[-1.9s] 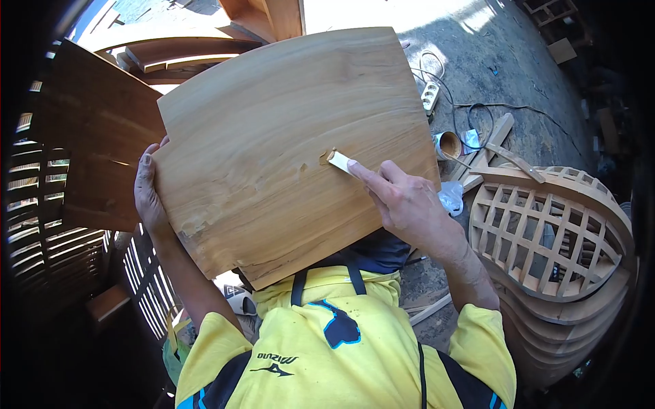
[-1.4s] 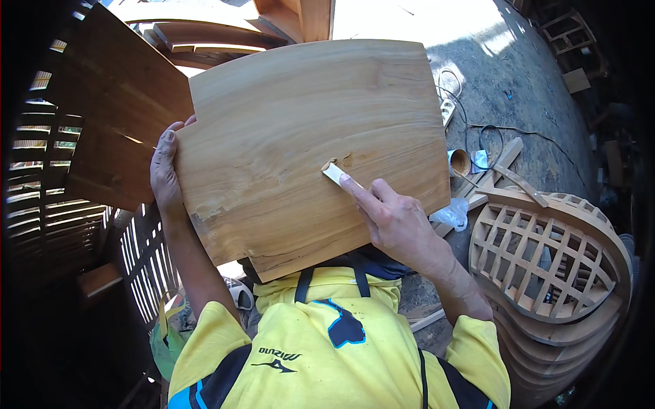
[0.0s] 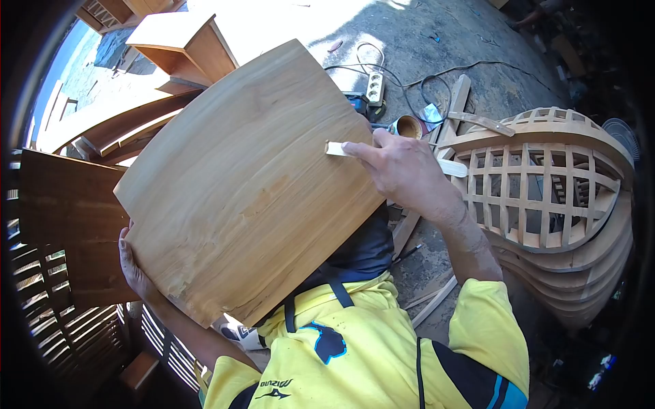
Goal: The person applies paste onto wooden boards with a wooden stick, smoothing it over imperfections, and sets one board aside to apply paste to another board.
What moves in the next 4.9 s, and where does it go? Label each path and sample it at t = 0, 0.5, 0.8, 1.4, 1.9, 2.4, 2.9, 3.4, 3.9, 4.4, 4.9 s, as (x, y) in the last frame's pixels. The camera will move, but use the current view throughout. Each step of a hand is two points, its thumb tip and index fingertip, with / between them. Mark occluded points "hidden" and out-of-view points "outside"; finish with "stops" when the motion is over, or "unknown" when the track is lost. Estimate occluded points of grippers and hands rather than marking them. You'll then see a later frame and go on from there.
flat wooden paste stick: (339, 149) (366, 122) (353, 125) (353, 119) (363, 118) (363, 110) (380, 146) (316, 188) (312, 178) (327, 164) (341, 154)
right hand: (364, 163)/(350, 150) (377, 132)/(368, 117) (370, 141)/(360, 122) (370, 138)/(364, 118) (380, 135)/(374, 118) (389, 117)/(376, 108) (389, 159)/(379, 142) (335, 211)/(325, 182) (333, 203)/(320, 176) (347, 188)/(337, 162) (360, 176)/(350, 152)

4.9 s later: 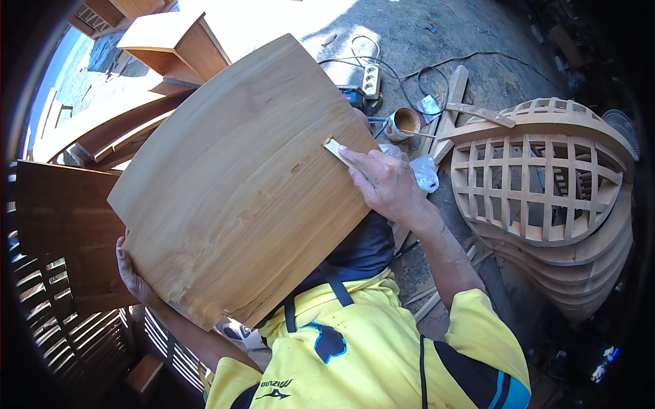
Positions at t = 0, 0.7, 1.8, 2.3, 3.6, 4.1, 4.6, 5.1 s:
light wooden board with notched corners: (249, 182) (249, 182) (251, 181) (246, 186) (252, 182) (253, 186) (230, 205) (214, 227)
flat wooden paste stick: (337, 150) (345, 141) (366, 132) (330, 159) (331, 148) (368, 117) (364, 116) (265, 218)
right hand: (357, 173)/(347, 148) (366, 159)/(356, 137) (383, 149)/(375, 131) (352, 175)/(340, 152) (368, 145)/(337, 138) (396, 127)/(380, 114) (389, 129)/(373, 109) (295, 223)/(265, 211)

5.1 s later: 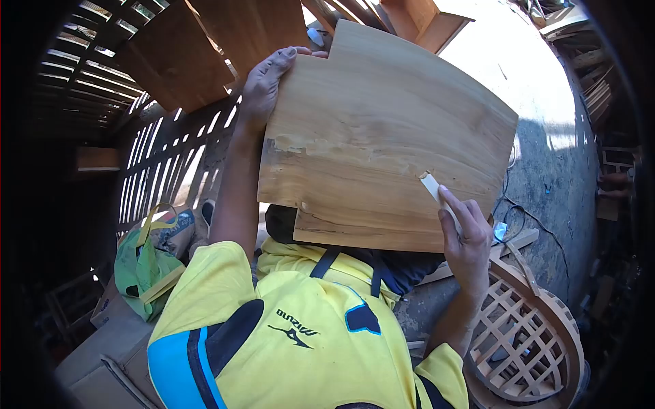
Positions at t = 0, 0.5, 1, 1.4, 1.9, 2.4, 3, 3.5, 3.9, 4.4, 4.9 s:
light wooden board with notched corners: (387, 146) (373, 140) (388, 158) (394, 155) (396, 154) (392, 146) (392, 138) (394, 139) (406, 147) (415, 145) (414, 145)
flat wooden paste stick: (434, 189) (340, 150) (392, 261) (330, 257) (331, 228) (293, 173) (284, 173) (289, 154) (405, 176) (401, 172) (511, 210)
right hand: (445, 213)/(444, 187) (367, 184)/(355, 156) (391, 285)/(404, 258) (344, 295)/(346, 263) (352, 269)/(351, 232) (310, 215)/(310, 176) (293, 211)/(297, 173) (331, 197)/(310, 151) (422, 214)/(419, 183) (422, 204)/(416, 176) (506, 228)/(514, 214)

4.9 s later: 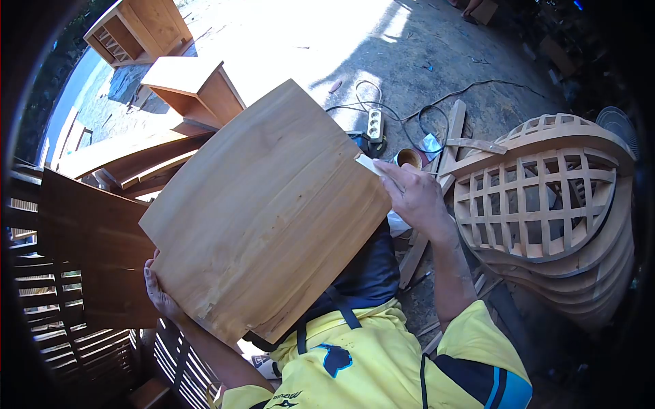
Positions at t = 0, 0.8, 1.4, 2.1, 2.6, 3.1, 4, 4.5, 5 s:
light wooden board with notched corners: (268, 213) (269, 214) (268, 212) (263, 227) (247, 240) (248, 237) (260, 209) (233, 206) (222, 226)
flat wooden paste stick: (368, 164) (371, 155) (364, 147) (396, 183) (349, 127) (339, 113) (396, 108) (341, 101) (228, 305)
left hand: (146, 272)/(152, 258) (145, 275)/(151, 258) (144, 273)/(151, 258) (149, 270)/(152, 255) (163, 290)/(148, 273) (168, 292)/(167, 279) (146, 230)/(149, 215) (152, 247)/(150, 225) (156, 248)/(152, 225)
right hand: (383, 180)/(377, 161) (384, 161)/(379, 151) (379, 157)/(373, 143) (400, 179)/(397, 178) (347, 130)/(349, 142) (336, 127)/(337, 138) (380, 118)/(366, 117) (335, 115)/(339, 107) (261, 308)/(230, 301)

